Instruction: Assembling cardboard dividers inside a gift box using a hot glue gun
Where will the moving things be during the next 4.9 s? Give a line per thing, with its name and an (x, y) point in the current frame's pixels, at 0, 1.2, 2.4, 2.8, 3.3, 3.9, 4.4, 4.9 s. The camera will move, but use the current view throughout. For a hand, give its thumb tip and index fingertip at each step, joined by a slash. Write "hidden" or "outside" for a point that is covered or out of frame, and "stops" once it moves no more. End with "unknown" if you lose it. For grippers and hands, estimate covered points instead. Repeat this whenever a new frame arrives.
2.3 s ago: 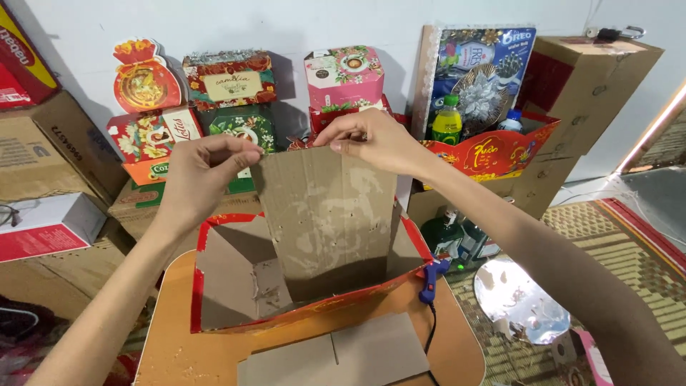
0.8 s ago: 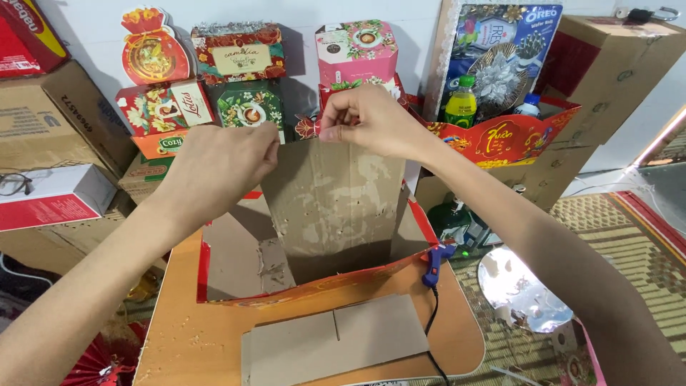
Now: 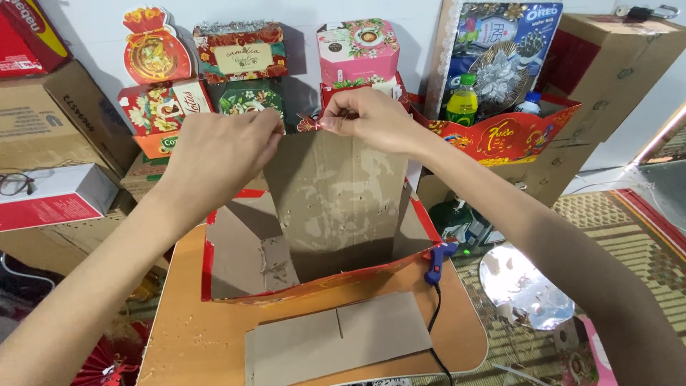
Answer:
large brown cardboard sheet with peeled patches: (337, 202) (338, 202) (340, 197) (346, 196) (358, 190) (369, 188) (370, 189) (358, 194)
left hand: (269, 131)/(266, 130) (281, 223)/(271, 211) (282, 219)/(276, 215) (268, 217)/(274, 214) (289, 203)/(288, 192) (259, 185)/(269, 191) (313, 192)/(309, 197) (294, 190)/(294, 191)
right hand: (327, 122)/(327, 132) (326, 123)/(337, 126) (331, 121)/(334, 125) (343, 120)/(349, 124) (361, 111)/(367, 119) (385, 135)/(399, 140) (383, 136)/(398, 142) (368, 142)/(371, 138)

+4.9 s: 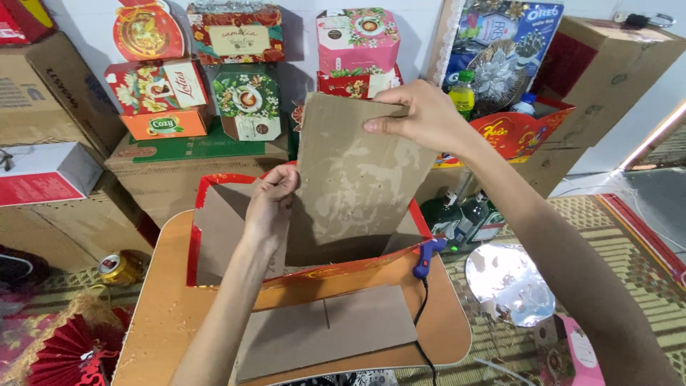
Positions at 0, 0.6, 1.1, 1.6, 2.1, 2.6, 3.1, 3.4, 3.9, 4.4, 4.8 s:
large brown cardboard sheet with peeled patches: (359, 180) (377, 175) (377, 178) (379, 172) stops
left hand: (295, 173)/(295, 175) (324, 176)/(322, 173) (316, 185)/(310, 177) (287, 166)/(291, 171) (317, 176)/(318, 166) (309, 179)/(306, 174) (312, 178)/(314, 177) (313, 175)/(310, 173) (295, 153)/(309, 167) (318, 175)/(312, 168) (312, 161)/(310, 156)
right hand: (372, 128)/(376, 124) (401, 123)/(400, 115) (397, 126)/(399, 121) (396, 122)/(401, 121) (405, 116)/(403, 111) (399, 122)/(402, 118) (403, 121)/(400, 111) (395, 123)/(397, 116) (406, 124)/(411, 117) (397, 127)/(401, 117) (386, 125)/(406, 122)

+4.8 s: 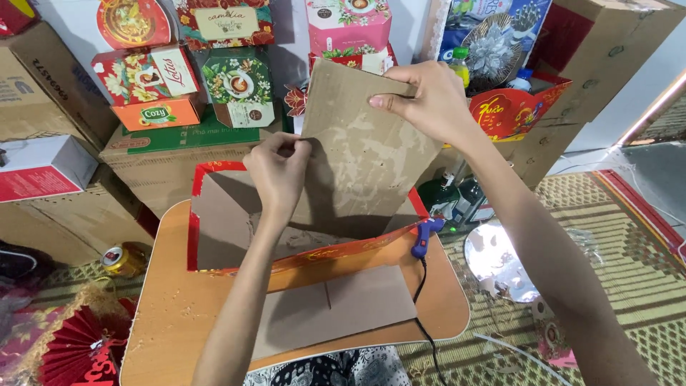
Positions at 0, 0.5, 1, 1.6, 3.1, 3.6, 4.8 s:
large brown cardboard sheet with peeled patches: (370, 149) (381, 132) (399, 126) (417, 111) (419, 128) (401, 129) (430, 130)
left hand: (300, 143)/(298, 138) (276, 185)/(277, 186) (286, 157)/(288, 160) (191, 147)/(208, 165) (294, 160)/(289, 142) (255, 128)/(265, 146) (281, 171)/(288, 155)
right hand: (374, 104)/(395, 100) (420, 85)/(427, 90) (454, 77)/(453, 68) (499, 69)/(504, 66) (510, 91)/(508, 92) (501, 89)/(500, 93) (538, 118)/(530, 118)

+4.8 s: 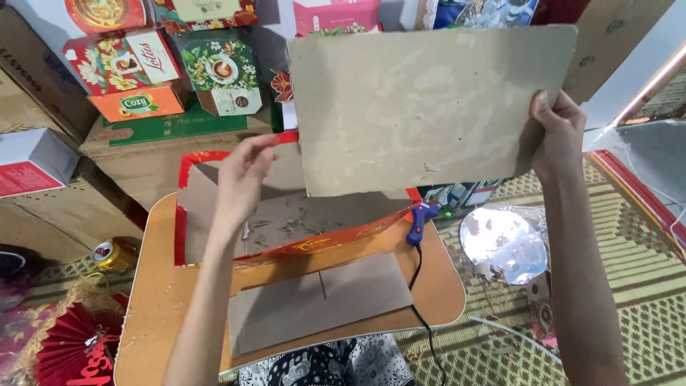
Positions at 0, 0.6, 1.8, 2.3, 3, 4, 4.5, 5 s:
large brown cardboard sheet with peeled patches: (426, 110) (411, 132) (408, 123) (426, 137) (403, 125) (424, 99) (421, 98) (402, 94)
left hand: (269, 156)/(276, 139) (278, 146)/(274, 139) (253, 113)/(256, 123) (287, 139)/(298, 134) (261, 91)/(267, 105) (287, 141)/(296, 153) (280, 129)/(283, 144) (241, 119)/(236, 135)
right hand: (539, 95)/(530, 96) (514, 128)/(507, 131) (512, 116)/(506, 126) (524, 123)/(517, 130) (498, 139)/(488, 141) (534, 109)/(531, 111) (529, 117)/(524, 118) (508, 124)/(503, 132)

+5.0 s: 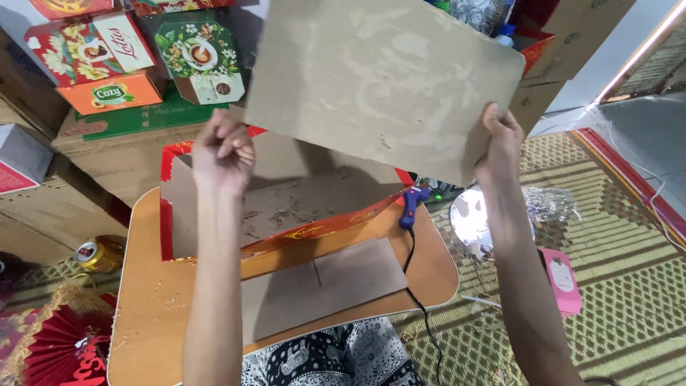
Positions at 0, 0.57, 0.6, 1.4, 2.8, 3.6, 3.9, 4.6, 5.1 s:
large brown cardboard sheet with peeled patches: (384, 77) (397, 88) (397, 89) (380, 108) (381, 106) (383, 87) (405, 62) (375, 79) (365, 100)
left hand: (217, 109)/(213, 126) (325, 134)/(319, 123) (324, 131)/(320, 122) (321, 151)/(312, 156) (328, 149)/(328, 144) (318, 156)/(311, 154) (323, 186)/(322, 176) (340, 141)/(340, 133) (338, 146)/(336, 143)
right hand: (491, 105)/(486, 113) (506, 100)/(498, 107) (506, 99)/(498, 107) (485, 102)/(480, 110) (488, 84)/(478, 85) (501, 63)/(492, 57) (516, 56)/(513, 59) (490, 72)/(480, 69) (477, 83)/(466, 82)

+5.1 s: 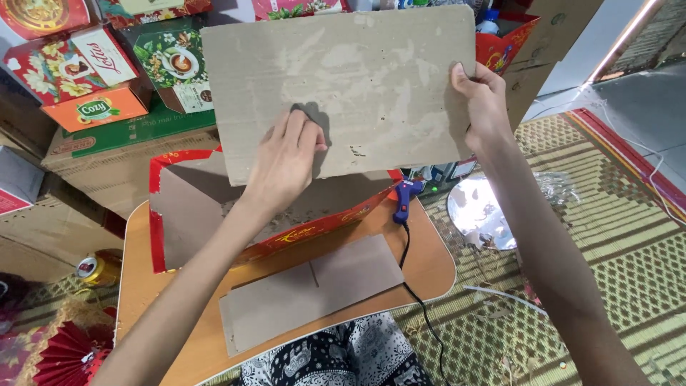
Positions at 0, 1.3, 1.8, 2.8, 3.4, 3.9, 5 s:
large brown cardboard sheet with peeled patches: (343, 94) (352, 83) (359, 83) (345, 59) (342, 93) (332, 91) (324, 95)
left hand: (319, 143)/(316, 140) (302, 134)/(300, 132) (287, 132)/(287, 125) (244, 122)/(248, 127) (298, 164)/(295, 142) (291, 158)/(290, 158) (284, 153)/(281, 162)
right hand: (457, 68)/(447, 68) (464, 62)/(454, 63) (469, 62)/(460, 60) (380, 122)/(367, 117) (306, 150)/(317, 143) (307, 158)/(316, 147) (305, 160)/(309, 155)

